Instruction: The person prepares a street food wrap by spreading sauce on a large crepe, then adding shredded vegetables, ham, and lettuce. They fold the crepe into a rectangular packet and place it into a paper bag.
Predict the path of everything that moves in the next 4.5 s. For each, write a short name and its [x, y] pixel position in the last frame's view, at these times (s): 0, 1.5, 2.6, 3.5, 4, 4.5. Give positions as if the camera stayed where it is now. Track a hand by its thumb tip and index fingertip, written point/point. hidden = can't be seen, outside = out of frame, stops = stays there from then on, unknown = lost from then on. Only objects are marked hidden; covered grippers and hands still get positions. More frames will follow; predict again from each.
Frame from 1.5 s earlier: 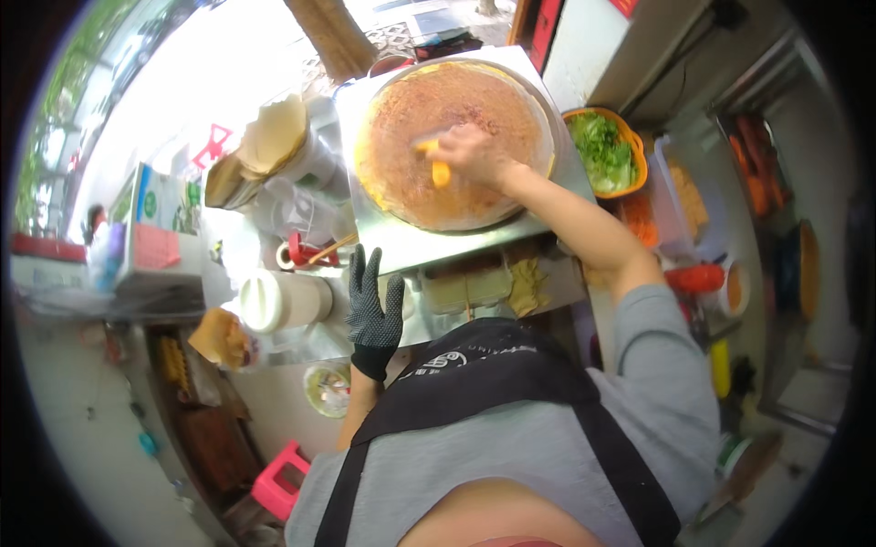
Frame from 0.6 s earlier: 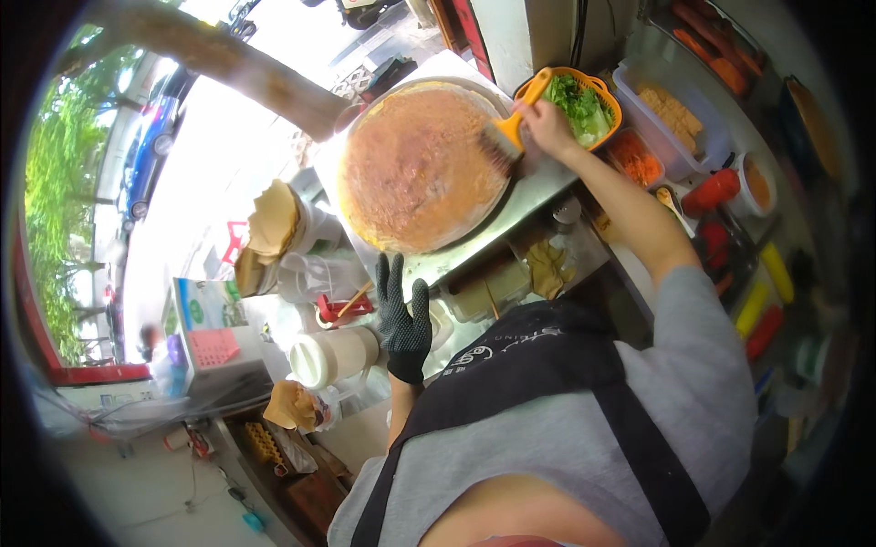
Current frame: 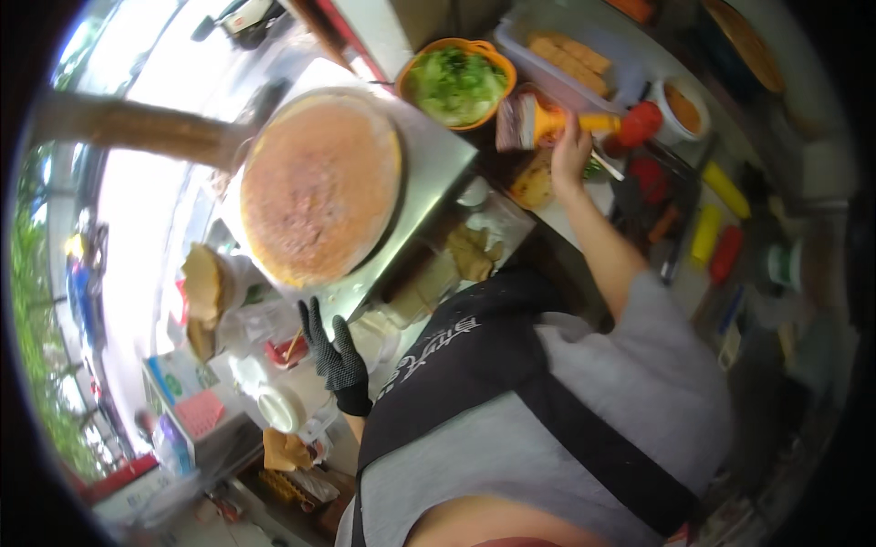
orange-handled sauce brush: [550, 123] [546, 199] stops
small pale spoon: [606, 167] [583, 173] [332, 162] [563, 131] [562, 129] [372, 167]
left hand: [337, 319]/[313, 298] [413, 251]/[396, 214] [374, 298]/[338, 275] [376, 279]/[353, 248] [393, 271]/[366, 238] [387, 295]/[350, 269]
right hand: [564, 108]/[550, 111] [584, 184]/[586, 187] [367, 171]/[362, 160] [560, 136]/[562, 138] [569, 136]/[567, 140] [416, 161]/[411, 158]

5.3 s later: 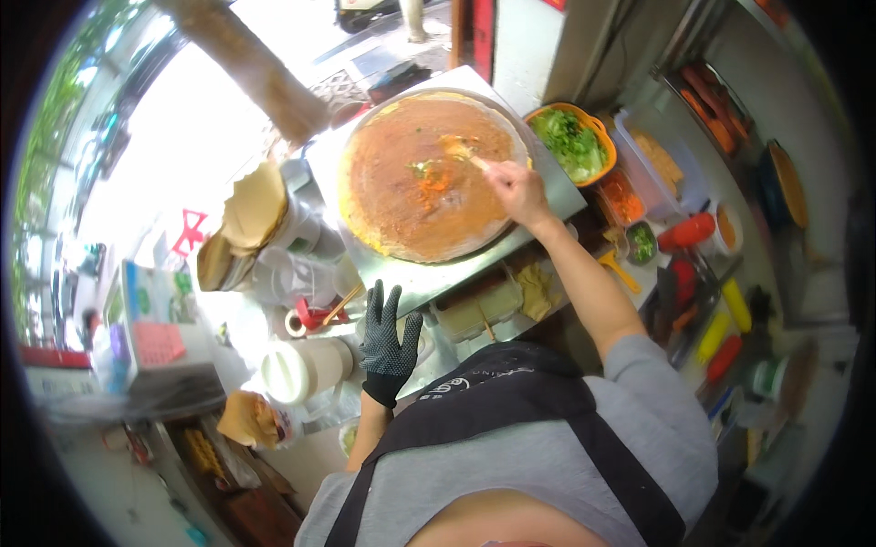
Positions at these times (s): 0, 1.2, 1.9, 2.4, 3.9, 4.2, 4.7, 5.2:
small pale spoon: [472, 159] hidden hidden hidden hidden [625, 204] stops
metal tongs: hidden [713, 299] [733, 293] [766, 305] [494, 178] [478, 190] [466, 203] [437, 231]
orange colander of shredded potato in blue basin: [780, 185] [780, 185] [772, 180] [752, 203] [372, 258] [337, 286] [341, 264] [359, 255]
left hand: [418, 318]/[398, 287] [730, 207]/[731, 208] [758, 182]/[755, 184] [716, 208]/[714, 201] [386, 313]/[374, 302] [354, 343]/[347, 336] [353, 326]/[348, 322] [374, 313]/[360, 298]
right hand: [488, 176]/[484, 169] [648, 298]/[646, 309] [693, 305]/[702, 304] [739, 355]/[752, 330] [544, 191]/[527, 158] [514, 211]/[509, 175] [513, 219]/[506, 187] [533, 254]/[512, 207]

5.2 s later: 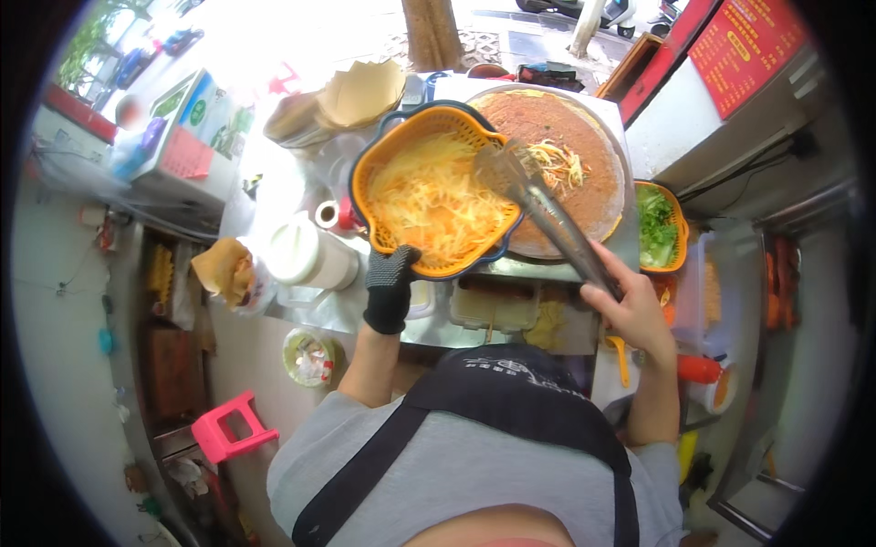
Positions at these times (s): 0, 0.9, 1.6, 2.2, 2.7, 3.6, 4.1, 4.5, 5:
metal tongs: [547, 216] [593, 207] [560, 211] [522, 262] [610, 223] [738, 441] [708, 466] [730, 401] [716, 403]
orange colander of shredded potato in blue basin: [438, 191] [460, 196] [407, 199] [458, 208] [504, 222] [724, 342] [780, 381] stops
left hand: [413, 250]/[408, 229] [427, 249]/[424, 231] [387, 264]/[378, 246] [435, 261]/[416, 231] [458, 274]/[455, 256] [678, 344]/[679, 330] [769, 391]/[764, 386] [778, 292]/[777, 278] [771, 299]/[773, 276]
right hand: [584, 290]/[591, 242] [611, 277]/[614, 242] [583, 262]/[590, 225] [567, 318]/[569, 266] [621, 292]/[627, 255] [699, 456]/[721, 449] [670, 481]/[685, 470] [697, 430]/[711, 413] [691, 432]/[699, 416]

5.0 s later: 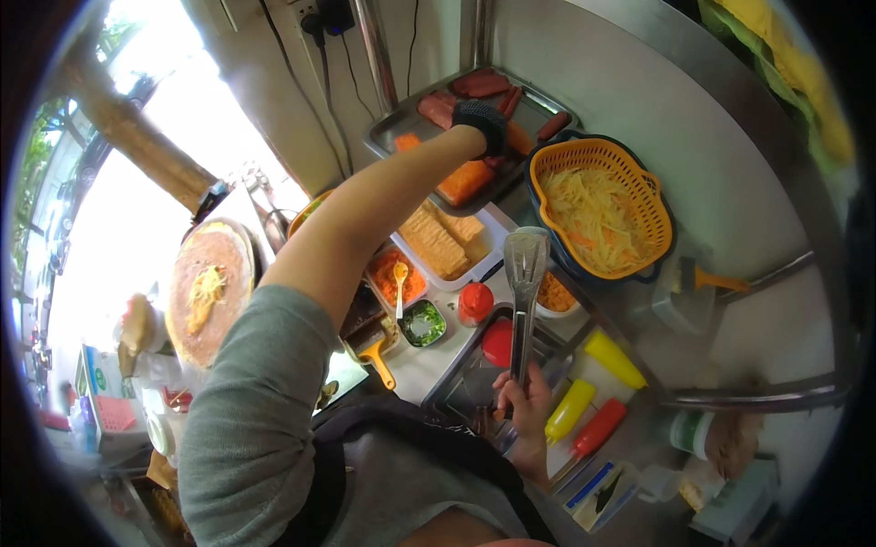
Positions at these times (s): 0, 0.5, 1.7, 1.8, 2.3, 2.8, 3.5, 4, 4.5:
metal tongs: [521, 321] [481, 318] [272, 371] [274, 367] [279, 334] [233, 295] [303, 296] [429, 257] [398, 166]
pink bacon slice: [458, 116] [409, 82] [155, 421] [156, 414] [188, 394] [225, 325] hidden hidden hidden
left hand: [505, 153]/[488, 132] [377, 66]/[374, 61] [142, 433]/[144, 421] [142, 431]/[144, 418] [189, 399]/[185, 389] [217, 358]/[210, 351] [209, 365]/[197, 352] [220, 345]/[211, 329] [219, 353]/[209, 338]
right hand: [506, 381]/[512, 352] [483, 375]/[482, 358] [284, 383]/[291, 385] [285, 379]/[294, 382] [295, 340]/[297, 344] [245, 293]/[251, 302] [325, 336]/[326, 332] [421, 281]/[427, 279] [403, 224]/[412, 210]

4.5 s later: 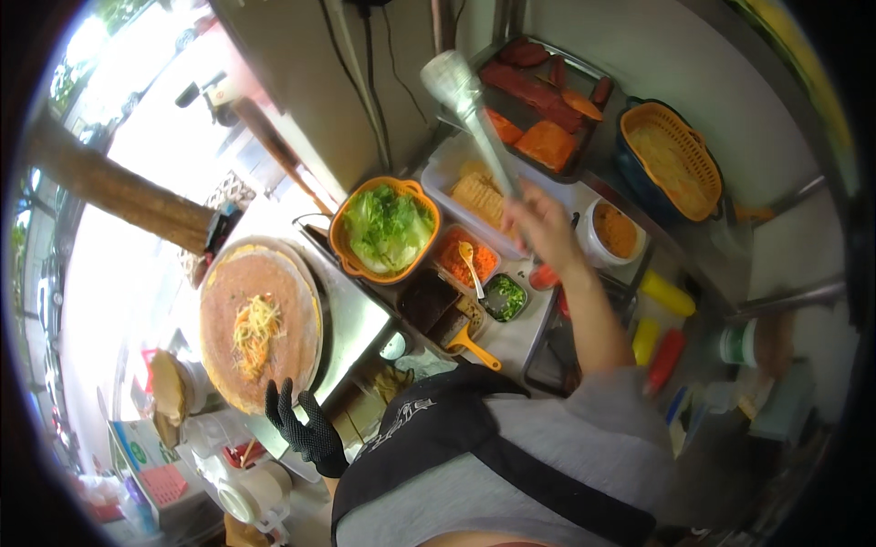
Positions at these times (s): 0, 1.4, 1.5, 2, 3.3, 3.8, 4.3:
metal tongs: [485, 141] [575, 90] [576, 89] [367, 299] [325, 253] [294, 236] [273, 295]
red sausage piece: hidden [547, 60] [538, 52] [231, 350] [241, 340] [239, 342] [216, 275]
red sausage piece: hidden [545, 51] [537, 44] [256, 285] hidden hidden hidden
left hand: [301, 395]/[284, 382] [286, 408]/[273, 396] [287, 409]/[276, 397] [251, 326]/[259, 295] [238, 351]/[226, 347] [239, 347]/[226, 347] [216, 278]/[207, 293]
right hand: [507, 201]/[502, 185] [573, 104]/[570, 112] [574, 109]/[569, 115] [437, 330]/[415, 310] [359, 267]/[354, 250] [320, 240]/[317, 232] [320, 288]/[298, 275]

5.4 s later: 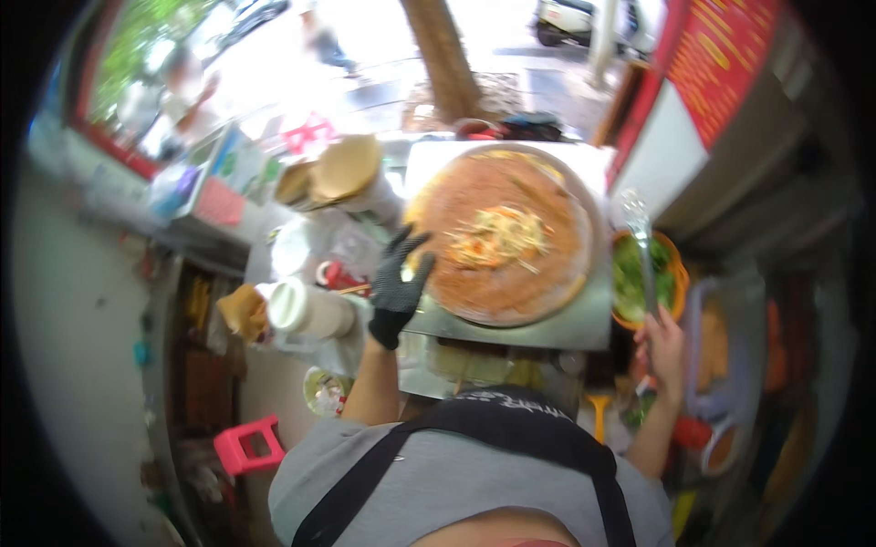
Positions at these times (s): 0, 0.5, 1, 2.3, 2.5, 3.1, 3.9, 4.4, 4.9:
metal tongs: [646, 269] [704, 324] [774, 394] [772, 378] [775, 370] [643, 324] [636, 336] [634, 335] [604, 303]
orange marinated meat slice: [772, 324] [772, 324] [772, 324] [770, 304] [776, 289] [610, 244] [622, 261] [619, 263] [564, 243]
large round crepe: [498, 235] [498, 235] [498, 235] [498, 235] [498, 235] [498, 235] [499, 229] [494, 223] [480, 223]
left hand: [434, 255]/[429, 233] [475, 261]/[480, 239] unknown
right hand: [648, 317]/[648, 301] [686, 372]/[686, 356] [764, 407]/[755, 403] [777, 402]/[767, 394] [774, 407]/[769, 394] [660, 368]/[649, 356] [636, 378]/[632, 362] [635, 378]/[631, 358] [605, 335]/[614, 313]

